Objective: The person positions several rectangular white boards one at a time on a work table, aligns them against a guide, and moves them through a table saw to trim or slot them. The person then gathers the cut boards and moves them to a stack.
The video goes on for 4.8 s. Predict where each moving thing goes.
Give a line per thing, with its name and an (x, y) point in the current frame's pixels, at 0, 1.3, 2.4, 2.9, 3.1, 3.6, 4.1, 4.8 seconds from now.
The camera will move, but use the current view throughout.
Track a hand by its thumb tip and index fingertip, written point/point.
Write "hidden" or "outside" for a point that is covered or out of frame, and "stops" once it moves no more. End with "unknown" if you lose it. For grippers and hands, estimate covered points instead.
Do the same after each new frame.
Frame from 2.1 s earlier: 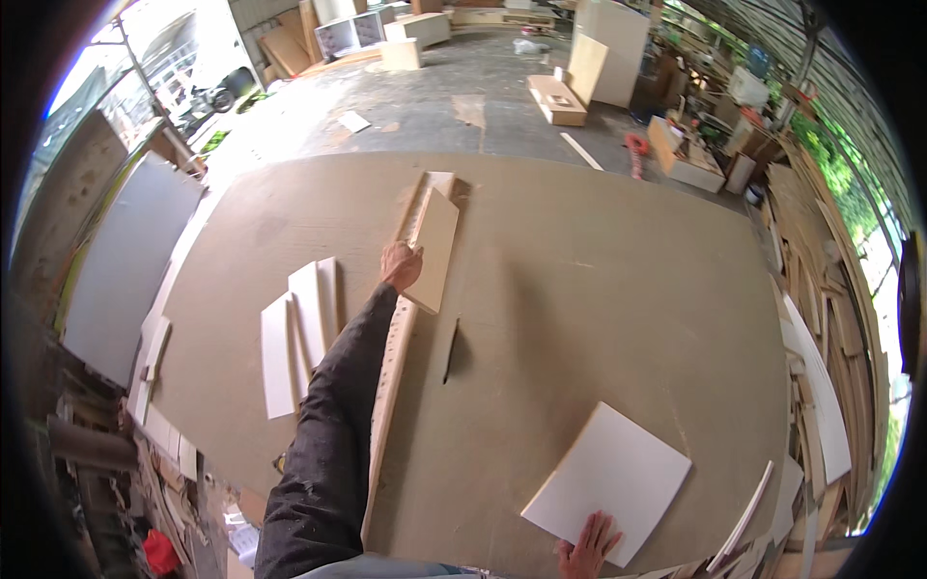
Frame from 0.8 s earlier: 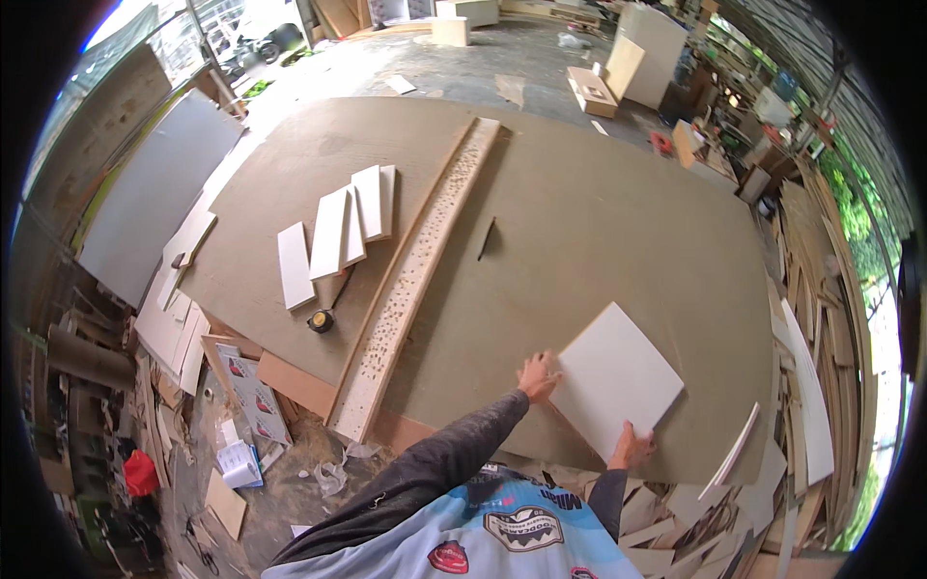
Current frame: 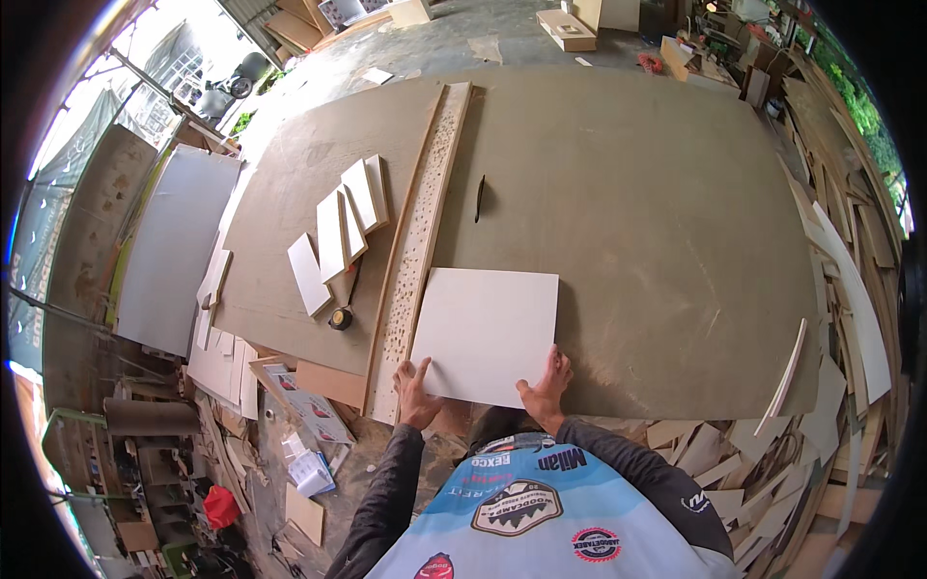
large white board: (485, 336) (493, 274) (497, 240) (498, 226) (498, 220) (501, 202) (505, 187) (541, 183)
left hand: (438, 399)/(427, 360) (443, 332)/(438, 298) (436, 299)/(438, 267) (434, 279)/(442, 248) (435, 273)/(443, 239) (439, 250)/(448, 219) (445, 236)/(454, 206) (454, 205)/(459, 178)

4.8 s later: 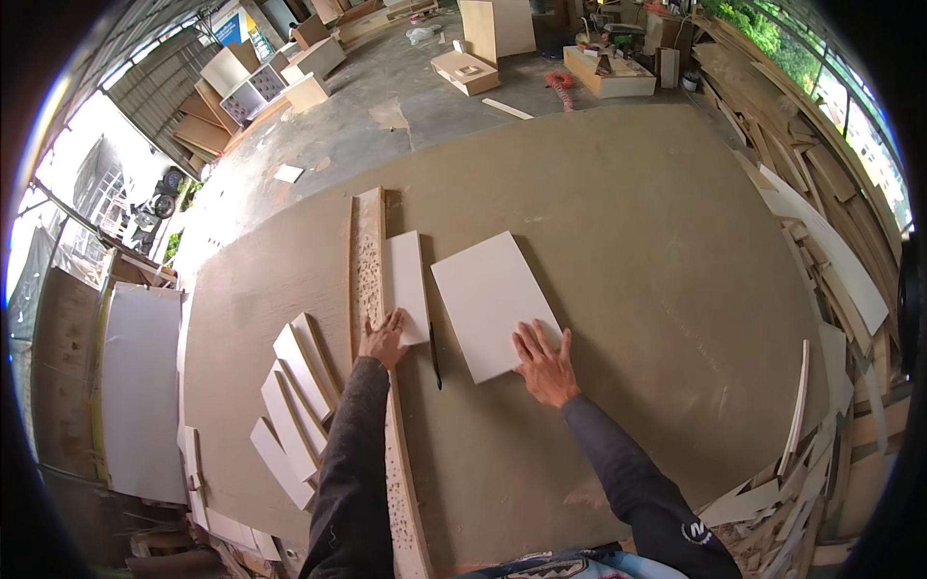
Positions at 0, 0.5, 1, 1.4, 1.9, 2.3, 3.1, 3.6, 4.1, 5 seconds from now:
large white board: (497, 305) (582, 394) (664, 472) stops
narrow white board strip: (407, 287) (406, 250) (292, 302) (286, 384) (293, 496) stops
thin wooden stick: (795, 407) (795, 407) (795, 407) (795, 407) (795, 388) (776, 396) (462, 482) (420, 471) (412, 473) (408, 462)
thin wooden stick: (801, 402) (801, 402) (801, 402) (801, 402) (800, 389) (790, 389) (744, 407) stops
left hand: (405, 349)/(400, 314) (431, 276)/(407, 269) (283, 297)/(281, 279) (314, 407)/(304, 395) (310, 518)/(304, 517) (330, 537)/(323, 531) (426, 529)/(421, 519) (438, 499)/(432, 483) (423, 497)/(419, 485) (418, 504)/(409, 481)
right hand: (517, 366)/(518, 335) (601, 472)/(605, 443) (648, 541)/(658, 520) (756, 467)/(761, 465) (774, 428)/(780, 426) (767, 409)/(767, 406) (483, 521)/(492, 505) (447, 532)/(450, 518) (661, 492)/(687, 483) (713, 454)/(719, 462)

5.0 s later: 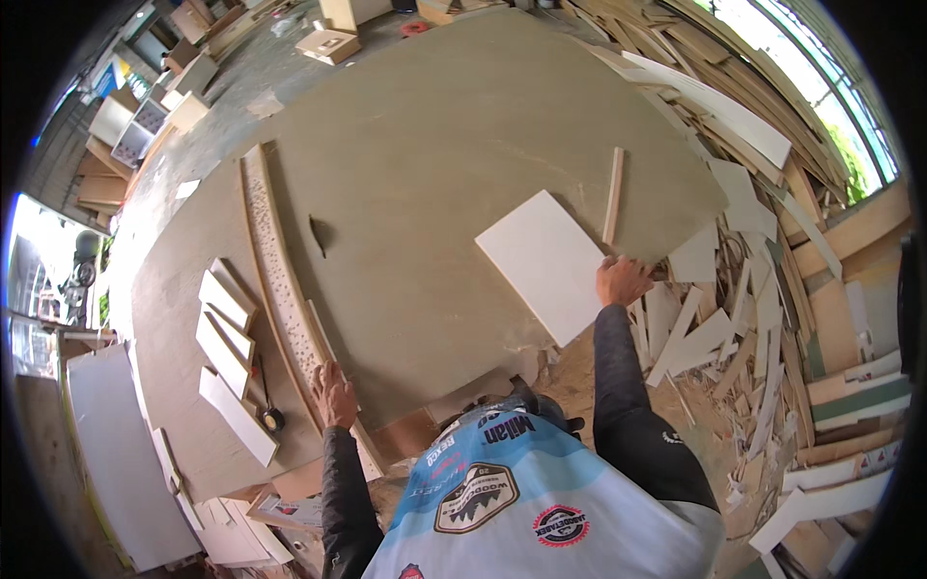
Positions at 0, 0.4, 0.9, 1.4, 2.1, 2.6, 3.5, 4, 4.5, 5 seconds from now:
large white board: (547, 265) (548, 267) (548, 267) (548, 267) (548, 267) (531, 264) (370, 307) (361, 307) stops
thin wooden stick: (614, 195) (583, 177) (333, 340) (328, 345) (329, 331) (322, 326) (328, 333) (324, 330) stops
left hand: (349, 387)/(333, 364) (357, 391)/(339, 364) (374, 416)/(348, 369) (373, 412)/(360, 373) (366, 388)/(352, 360) (358, 378)/(346, 350) (366, 392)/(354, 370) (363, 387)/(352, 364) (365, 388)/(353, 360) (375, 391)/(356, 355)
right hand: (610, 256)/(623, 266) (577, 216)/(585, 218) (372, 390)/(373, 374) (372, 394)/(369, 379) (536, 274)/(556, 245) (576, 284)/(601, 266) (426, 304)/(442, 309) (417, 307)/(430, 299) (408, 346)/(410, 300) (435, 351)/(413, 308)

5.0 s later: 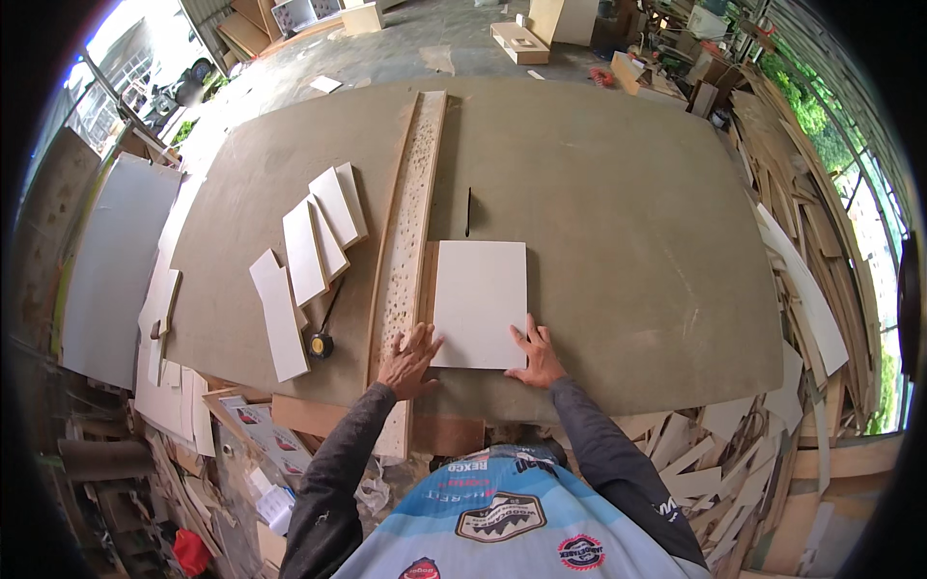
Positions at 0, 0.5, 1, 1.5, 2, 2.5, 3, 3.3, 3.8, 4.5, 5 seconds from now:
large white board: (479, 304) (480, 298) (481, 288) (481, 278) (482, 257) (483, 237) (484, 217) (485, 207) (484, 191) (533, 170) (558, 185)
narrow white board strip: hidden hidden hidden hidden hidden hidden hidden hidden hidden (455, 175) (458, 146)
thin wooden stick: (426, 297) (429, 286) (433, 276) (436, 265) (441, 245) (445, 221) (447, 199) (449, 188) (450, 172) (453, 148) (463, 123)
thin wooden stick: (432, 298) (435, 287) (439, 277) (442, 266) (446, 246) (451, 222) (453, 200) (454, 189) (455, 173) (458, 148) (469, 123)
left hand: (433, 379)/(438, 339) (432, 368)/(434, 329) (436, 360)/(438, 316) (435, 350)/(436, 306) (432, 330)/(435, 285) (432, 306)/(436, 261) (433, 285)/(438, 242) (433, 273)/(437, 232) (434, 256)/(439, 215) (439, 230)/(443, 192) (467, 164)/(443, 162)
right hand: (507, 375)/(511, 328) (515, 369)/(515, 329) (503, 358)/(513, 320) (501, 346)/(508, 308) (500, 324)/(507, 287) (501, 300)/(506, 264) (501, 279)/(506, 243) (500, 268)/(505, 233) (501, 250)/(505, 217) (544, 227)/(551, 198) (577, 251)/(582, 221)

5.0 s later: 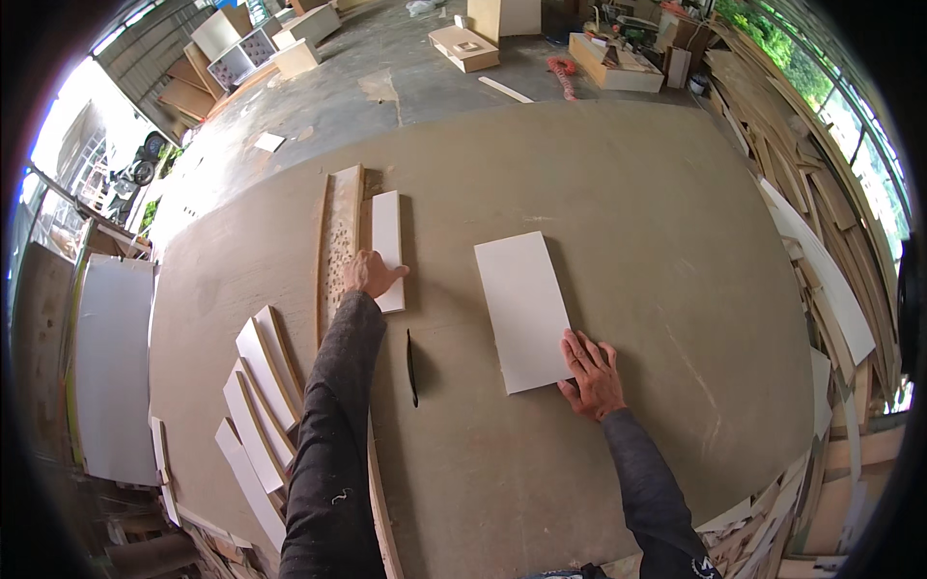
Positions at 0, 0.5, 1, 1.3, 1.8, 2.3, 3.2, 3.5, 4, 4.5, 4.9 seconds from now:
large white board: (524, 311) (525, 310) (525, 310) (523, 310) (524, 310) (528, 303) (461, 479) (439, 481) (450, 513) (434, 483) (432, 476)
narrow white board strip: (387, 249) (334, 241) (244, 362) (248, 376) stops
thin wooden stick: (364, 239) (364, 239) (364, 239) (363, 258) (364, 317) (382, 476) (381, 512) (383, 518) (382, 517) (381, 519) (379, 532)
thin wooden stick: (369, 239) (369, 239) (369, 239) (371, 259) (371, 319) (390, 477) (390, 515) (389, 521) (388, 520) (388, 522) (386, 535)
left hand: (405, 269)/(376, 270) (336, 258)/(325, 273) (268, 364)/(254, 362) (358, 281)/(357, 263) (372, 339)/(367, 315) (395, 482)/(385, 461) (401, 496)/(392, 477) (403, 498)/(394, 480) (405, 502)/(397, 483) (398, 502)/(394, 481) (415, 541)/(413, 504)
right hand: (563, 381)/(566, 339) (561, 378)/(566, 336) (561, 378)/(566, 336) (560, 378)/(565, 336) (559, 377)/(565, 335) (546, 374)/(564, 326) (479, 541)/(495, 501) (471, 537)/(476, 499) (491, 568)/(491, 541) (471, 542)/(463, 502) unknown

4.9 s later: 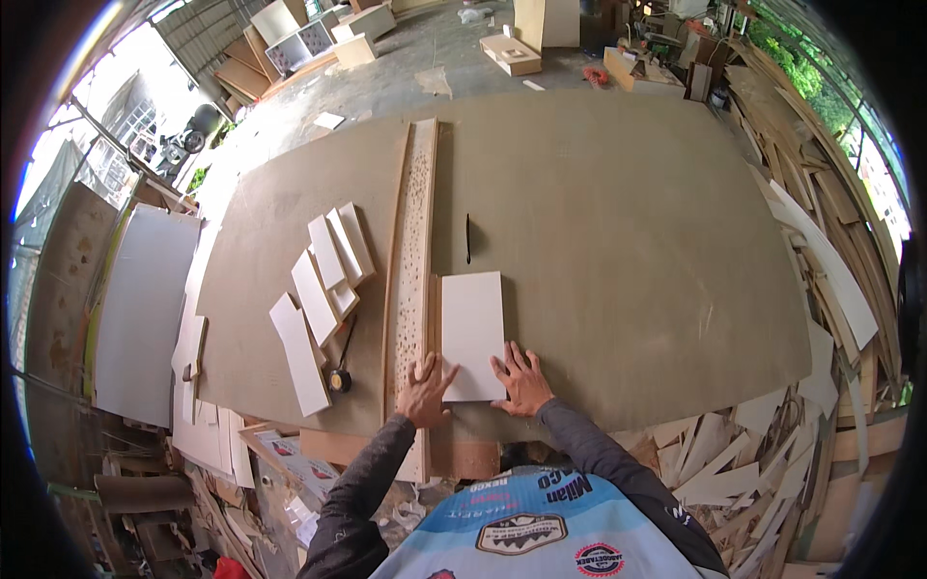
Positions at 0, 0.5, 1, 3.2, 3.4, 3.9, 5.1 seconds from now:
large white board: (472, 336) (472, 337) (472, 315) (467, 287) (469, 284) (469, 276) (468, 231)
thin wooden stick: (432, 327) (434, 328) (432, 310) (425, 283) (426, 281) hidden hidden
thin wooden stick: (437, 329) (439, 330) (438, 311) (430, 285) (431, 283) hidden hidden
left hand: (444, 409)/(451, 361) (451, 407)/(447, 363) (449, 385)/(444, 341) (443, 357)/(439, 312) (443, 354)/(440, 309) unknown

